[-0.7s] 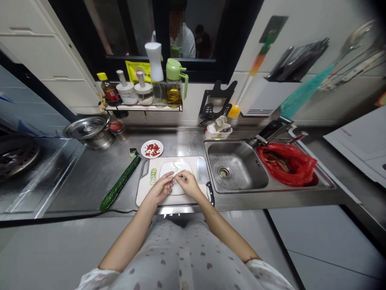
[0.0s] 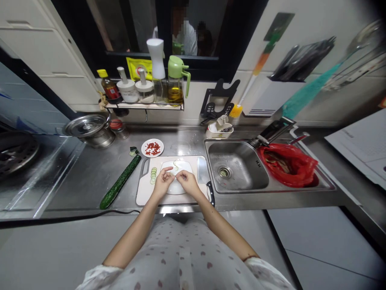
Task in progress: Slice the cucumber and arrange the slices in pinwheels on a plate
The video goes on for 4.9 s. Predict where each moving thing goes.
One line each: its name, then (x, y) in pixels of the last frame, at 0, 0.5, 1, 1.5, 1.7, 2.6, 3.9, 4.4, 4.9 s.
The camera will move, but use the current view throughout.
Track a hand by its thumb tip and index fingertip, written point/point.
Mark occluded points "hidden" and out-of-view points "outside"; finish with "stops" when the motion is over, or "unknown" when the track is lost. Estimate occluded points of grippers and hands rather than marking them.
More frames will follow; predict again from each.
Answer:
thin cucumber slice: (175, 176) (176, 176) (176, 172) (177, 166) stops
left hand: (175, 175)/(173, 168) (175, 175)/(174, 168) (174, 173)/(174, 170) (174, 167)/(174, 166) stops
right hand: (177, 175)/(176, 178) (178, 176)/(177, 177) (179, 172)/(179, 172) (180, 165)/(178, 165) (180, 164)/(178, 165) (180, 163)/(178, 164) (179, 167)/(177, 167) (178, 169)/(177, 166) (177, 170)/(177, 165)

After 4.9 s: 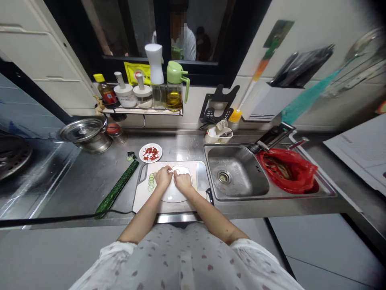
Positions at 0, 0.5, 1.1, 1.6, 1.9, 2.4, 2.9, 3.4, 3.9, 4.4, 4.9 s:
thin cucumber slice: hidden hidden hidden hidden (151, 184) (150, 188) (152, 185) (175, 182) (178, 184) stops
left hand: (171, 172)/(171, 170) (171, 172)/(171, 170) (170, 172)/(172, 169) (162, 177)/(162, 175) (150, 185)/(149, 183) (149, 189)/(147, 188) (153, 188)/(153, 188) (173, 182)/(172, 182) (175, 180)/(175, 179) (182, 184)/(177, 174) (181, 181)/(178, 172)
right hand: (175, 176)/(175, 171) (178, 178)/(178, 170) (177, 179)/(177, 173) (178, 185)/(177, 180) (187, 190)/(186, 186) (189, 191)/(187, 188) (191, 191)/(189, 190) (178, 184)/(175, 179) (183, 182)/(180, 182) (183, 184)/(181, 185) (184, 182)/(182, 185)

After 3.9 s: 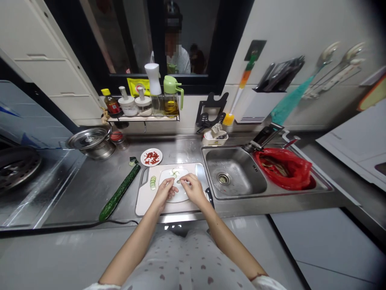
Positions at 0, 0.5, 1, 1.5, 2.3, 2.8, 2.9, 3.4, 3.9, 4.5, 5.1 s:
thin cucumber slice: (178, 182) (180, 183) (180, 181) (182, 181) (186, 184) (186, 185) (186, 185) (185, 183) stops
left hand: (174, 179)/(175, 179) (181, 181)/(177, 173) (180, 180)/(177, 171) (181, 180)/(178, 172) (184, 184)/(185, 178) (184, 184)/(185, 182) (184, 183)/(185, 182) (183, 182)/(185, 180) stops
right hand: (182, 180)/(179, 181) (182, 182)/(180, 183) (183, 181)/(182, 183) (184, 181)/(183, 183) (188, 184)/(187, 185) (189, 191)/(186, 188) (189, 191)/(186, 187) (188, 189)/(185, 185) stops

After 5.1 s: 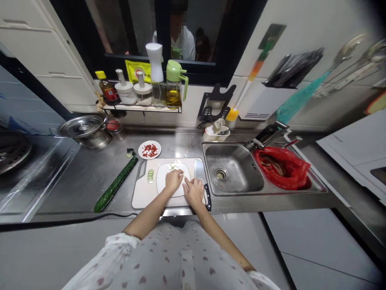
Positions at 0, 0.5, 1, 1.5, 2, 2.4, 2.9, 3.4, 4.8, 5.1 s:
thin cucumber slice: hidden hidden hidden (149, 181) (150, 181) (150, 181) (166, 182) (174, 185) stops
left hand: (182, 175)/(183, 173) (182, 175)/(183, 172) (160, 176)/(160, 173) (151, 182)/(147, 182) (150, 182)/(148, 181) (150, 183)/(149, 182) (164, 180)/(163, 180) (175, 186)/(173, 185) (174, 180)/(172, 171) (173, 180)/(171, 171)
right hand: (184, 184)/(185, 177) (185, 182)/(185, 176) (189, 182)/(188, 178) (188, 183)/(187, 179) (189, 186)/(187, 183) (188, 186)/(187, 183) (179, 184)/(177, 178) (176, 186)/(173, 187) (173, 181)/(174, 185) (174, 181)/(174, 185)

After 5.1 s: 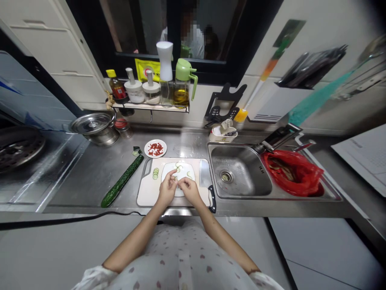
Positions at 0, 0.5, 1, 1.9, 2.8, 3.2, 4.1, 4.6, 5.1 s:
thin cucumber slice: (178, 183) (178, 183) (182, 183) (189, 175) stops
left hand: (178, 181)/(176, 171) (179, 182)/(178, 174) (181, 182)/(180, 180) (187, 176)/(187, 176) stops
right hand: (179, 181)/(179, 186) (179, 181)/(180, 186) (183, 181)/(185, 185) (191, 174)/(192, 174) (194, 171)/(194, 171) (194, 174)/(195, 173) (194, 174)/(195, 173) (197, 173)/(195, 173) (195, 176)/(195, 175)

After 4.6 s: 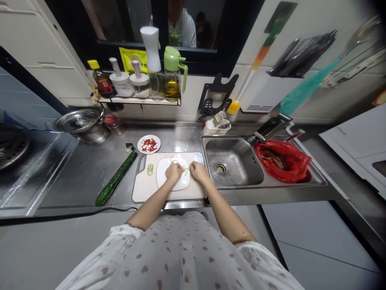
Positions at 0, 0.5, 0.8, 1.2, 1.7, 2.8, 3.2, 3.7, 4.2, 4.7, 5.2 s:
thin cucumber slice: (150, 173) (150, 173) (150, 173) (150, 173) (150, 173) (149, 172) (161, 174) (166, 175) (166, 174) (168, 176) (170, 176)
left hand: (183, 169)/(181, 169) (183, 169)/(181, 169) (183, 169)/(182, 170) (180, 168)/(180, 168) (168, 176)/(168, 175) (149, 173)/(147, 174) (160, 173)/(158, 172) (167, 175)/(165, 173) (166, 170)/(166, 170) (167, 173)/(166, 167) (170, 175)/(170, 169)
right hand: (191, 166)/(190, 167) (190, 169)/(190, 168) (189, 170)/(190, 169) (192, 171)/(191, 170) (191, 177)/(189, 176) (186, 179)/(183, 178) (172, 175)/(170, 173) (169, 174)/(168, 175) (170, 173)/(168, 174) (170, 176)/(169, 178) (172, 177)/(172, 180)

